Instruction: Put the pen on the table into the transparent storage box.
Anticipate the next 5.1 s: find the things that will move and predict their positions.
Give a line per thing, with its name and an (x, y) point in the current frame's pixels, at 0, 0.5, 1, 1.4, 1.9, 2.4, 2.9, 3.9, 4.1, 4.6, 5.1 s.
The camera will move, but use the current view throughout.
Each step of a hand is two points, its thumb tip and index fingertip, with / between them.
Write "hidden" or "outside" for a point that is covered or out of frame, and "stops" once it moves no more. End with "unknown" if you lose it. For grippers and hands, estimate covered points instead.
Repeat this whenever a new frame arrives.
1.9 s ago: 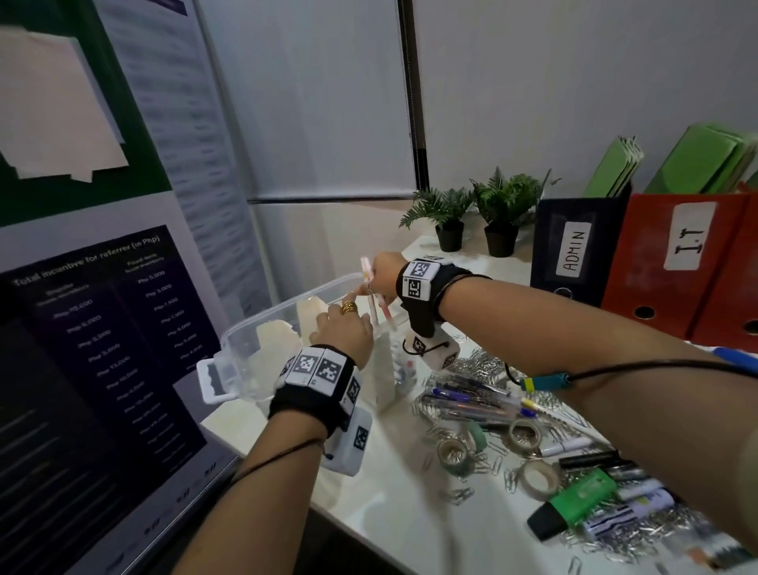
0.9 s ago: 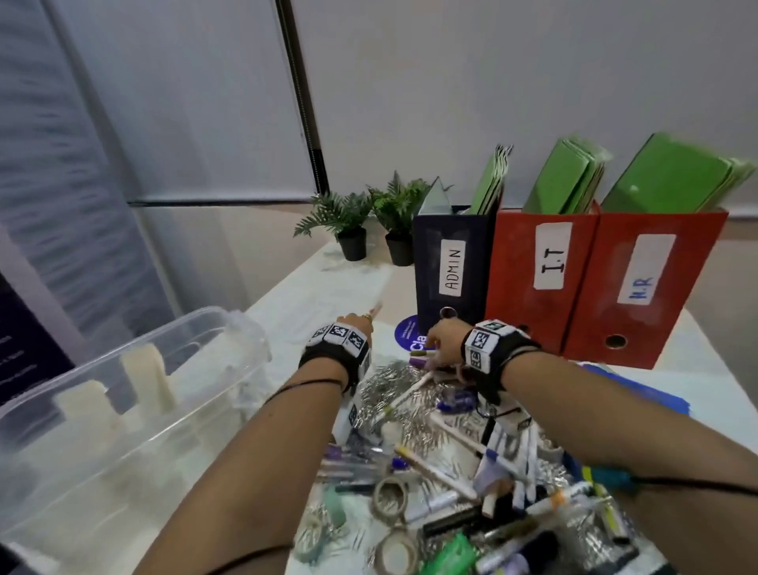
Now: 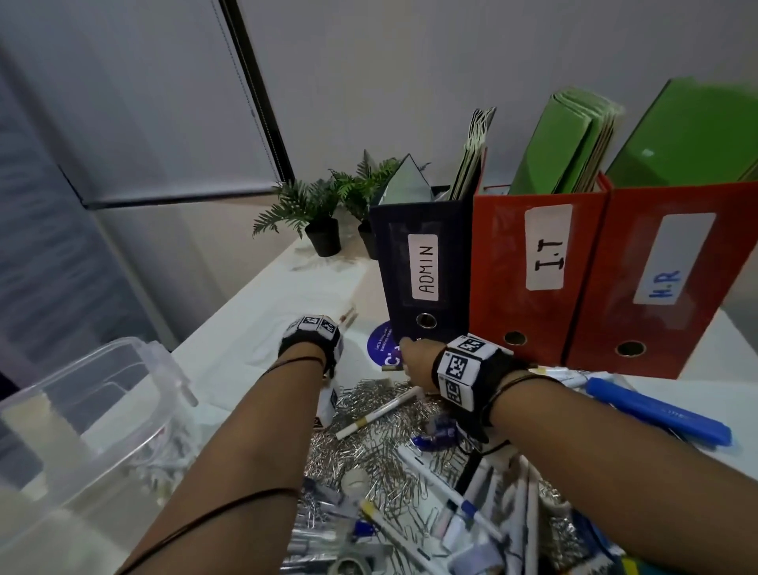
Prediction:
slim white pen: (348, 318) (291, 259) (132, 327) hidden hidden hidden hidden hidden hidden hidden hidden
purple and brown pens: (394, 368) (391, 292) (220, 296) (165, 319) (155, 354) (73, 282) (112, 354) (160, 442) stops
white pen with beige cap: hidden (417, 332) (202, 316) (135, 333) (76, 346) hidden hidden hidden hidden hidden hidden
bunch of white markers: (523, 516) (523, 516) (523, 516) (523, 516) (523, 516) (523, 516) (523, 516) (523, 516) (523, 516) (524, 531) (515, 503)
white marker pen: hidden hidden hidden hidden hidden hidden hidden (414, 391) (414, 391) (460, 433) (455, 421)
left hand: (324, 349)/(325, 336) (286, 306)/(274, 270) (99, 399)/(77, 377) (109, 401)/(107, 389) (106, 380)/(106, 392) (86, 407)/(91, 396) (70, 436)/(40, 367) (387, 414)/(384, 397) (388, 417)/(380, 402) (435, 462)/(437, 456) (422, 442)/(414, 430)
right hand: (407, 364)/(409, 357) (387, 294)/(379, 293) (144, 237)/(162, 223) (93, 254)/(99, 238) (80, 311)/(108, 277) outside (80, 387)/(122, 379) (522, 391)/(506, 388) (524, 446)/(493, 455) (537, 465)/(506, 460) (551, 439)/(490, 440)

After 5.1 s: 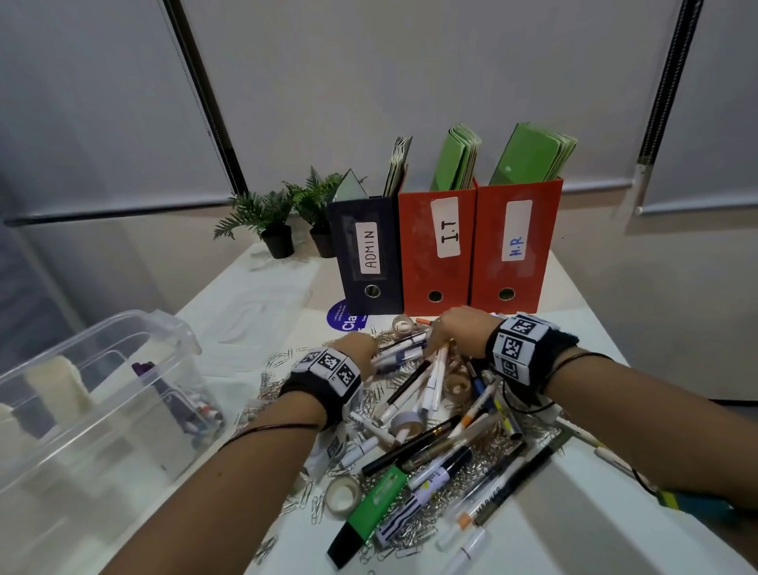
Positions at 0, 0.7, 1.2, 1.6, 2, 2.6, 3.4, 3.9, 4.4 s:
bunch of white markers: (435, 379) (141, 298) (109, 327) hidden hidden hidden hidden hidden hidden
white marker pen: (397, 351) (42, 323) hidden hidden hidden hidden hidden hidden hidden
white pens with yellow and blue bands: hidden hidden hidden hidden hidden (348, 417) (344, 418) (349, 379) (288, 307)
clear pen with blue cap: hidden hidden hidden hidden hidden hidden hidden (321, 400) (226, 317)
left hand: (375, 365)/(368, 361) (111, 347)/(97, 358) (96, 370)/(101, 352) (98, 381)/(104, 364) (123, 369)/(146, 325) (306, 427)/(310, 406) (288, 425)/(288, 405) (301, 404)/(298, 395) (230, 334)/(239, 337)
right hand: (456, 346)/(420, 355) (213, 322)/(208, 326) (139, 335)/(154, 330) (137, 336)/(137, 338) (242, 356)/(237, 353) (368, 424)/(375, 419) (394, 411)/(394, 421) (388, 389)/(380, 375) (325, 337)/(319, 330)

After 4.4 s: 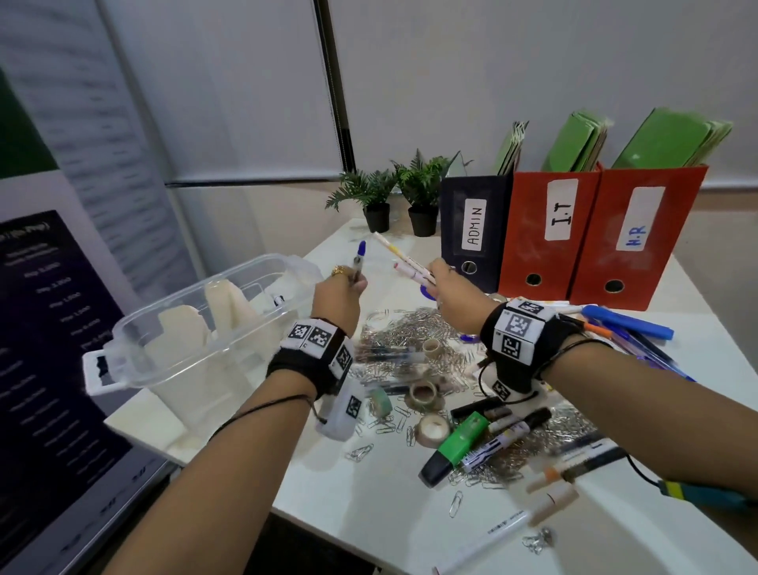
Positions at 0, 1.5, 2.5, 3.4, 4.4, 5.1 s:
clear pen with blue cap: (358, 261) (256, 343) (242, 367) (242, 367) hidden hidden
clear ballpoint pens: (391, 382) (391, 382) (391, 382) (374, 351) (210, 277) (256, 375)
black-tipped clear pens: (388, 354) hidden (393, 353) (396, 360) (371, 294) (286, 264)
left hand: (355, 277)/(360, 282) (226, 319)/(231, 321) (370, 386)/(369, 373) (329, 341)/(342, 336) (190, 305)/(191, 306) (255, 320)/(209, 312)
right hand: (432, 293)/(429, 286) (297, 282)/(293, 296) (410, 353)/(403, 342) (416, 352)/(413, 347) (391, 298)/(396, 307) (299, 268)/(294, 271)

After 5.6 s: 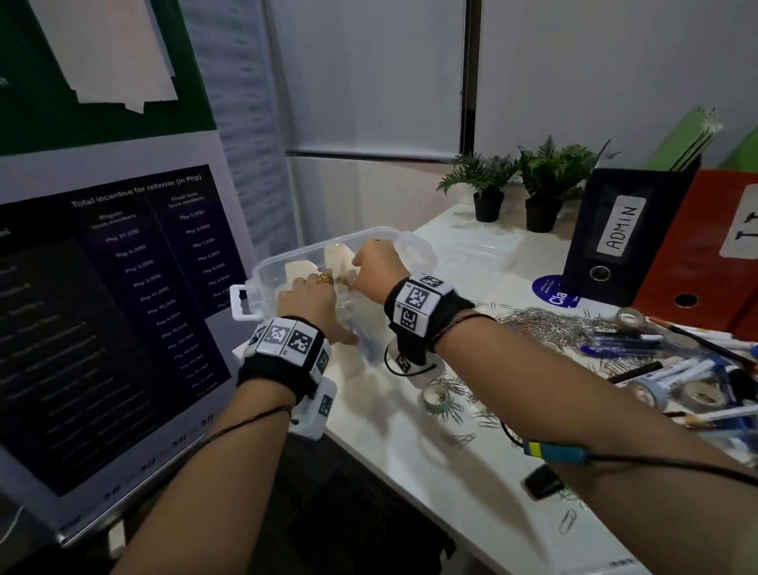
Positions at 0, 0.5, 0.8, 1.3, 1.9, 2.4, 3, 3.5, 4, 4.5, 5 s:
pinch of paper clips: hidden hidden hidden hidden (506, 323) (480, 292) (332, 243) (311, 298) hidden hidden hidden
pinch of paper clips: hidden hidden hidden hidden (535, 335) (517, 303) (372, 248) (324, 293) hidden hidden hidden
green tape roll: (436, 397) (436, 397) (436, 397) (436, 397) (436, 397) (436, 397) (436, 397) (436, 397) (436, 397) (436, 397) (447, 382)
green tape roll: (487, 394) (487, 394) (487, 394) (487, 394) (487, 394) (487, 394) (487, 394) (487, 394) (487, 394) (487, 394) (516, 403)
left hand: (359, 336)/(328, 279) (382, 312)/(364, 271) (454, 319)/(465, 297) (489, 350)/(490, 330) (497, 338)/(490, 331) (476, 285)/(476, 282) (334, 247)/(328, 241) (314, 292)/(311, 287) (316, 286)/(325, 278) (450, 364)/(454, 349) (450, 394)/(445, 369)
right hand: (345, 276)/(357, 276) (411, 261)/(407, 252) (538, 316)/(528, 309) (520, 347)/(514, 333) (547, 333)/(536, 334) (524, 304)/(514, 296) (376, 255)/(377, 246) (322, 293)/(323, 284) (340, 288)/(334, 278) (536, 375)/(520, 375) (536, 403)/(523, 404)

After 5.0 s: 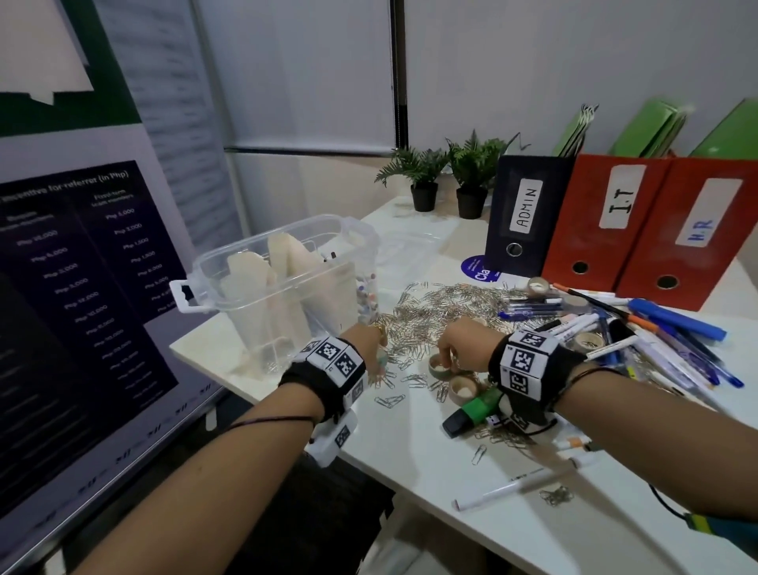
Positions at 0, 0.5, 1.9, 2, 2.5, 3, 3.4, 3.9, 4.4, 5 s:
green tape roll: (380, 353) (273, 239) hidden hidden hidden hidden hidden hidden hidden hidden
green tape roll: (441, 365) (397, 300) hidden hidden hidden hidden hidden hidden hidden hidden
beige tape roll: (463, 389) (463, 389) (463, 389) (463, 389) (463, 389) (467, 389) (453, 331) (412, 298) (238, 234) hidden
lavender tape roll: hidden hidden hidden hidden (543, 344) (557, 328) (542, 313) (507, 307) (317, 224) (236, 254)
left hand: (383, 363)/(379, 342) (282, 252)/(278, 224) (228, 237)/(227, 205) (261, 235)/(263, 203) (459, 388)/(479, 369) (468, 391)/(471, 382) (464, 332)/(458, 328) (414, 301)/(424, 286) (239, 238)/(232, 227) (214, 257)/(194, 212)
right hand: (456, 363)/(446, 365) (409, 303)/(401, 303) (314, 246)/(309, 241) (378, 277)/(372, 273) (590, 402)/(580, 389) (556, 321)/(564, 323) (546, 308)/(552, 316) (522, 307)/(515, 300) (304, 232)/(317, 222) (223, 241)/(245, 239)

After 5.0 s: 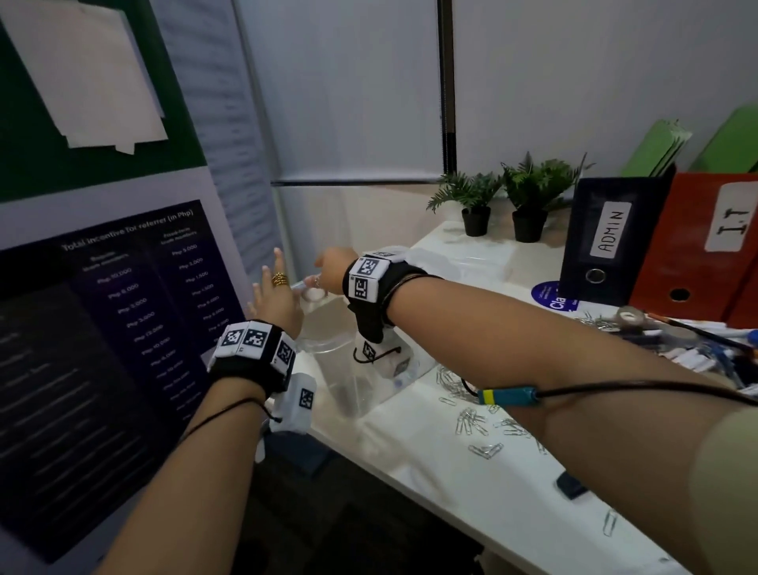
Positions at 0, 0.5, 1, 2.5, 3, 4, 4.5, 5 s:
black-capped permanent marker: (651, 466) (651, 466) (651, 466) (697, 451) (704, 424) (468, 270) hidden hidden
pair of white markers: hidden hidden hidden (675, 320) (683, 326) (518, 230) (421, 254) hidden
left hand: (294, 294)/(275, 251) (332, 287)/(317, 249) (586, 381)/(591, 373) (688, 465)/(663, 440) (686, 437)/(670, 426) (469, 290)/(462, 299) unknown
right hand: (303, 279)/(321, 275) (456, 257)/(452, 253) (693, 373)/(661, 359) (743, 334)/(687, 311) (737, 345)/(699, 325) (537, 244)/(532, 243) (421, 255)/(431, 257) (450, 270)/(443, 260)

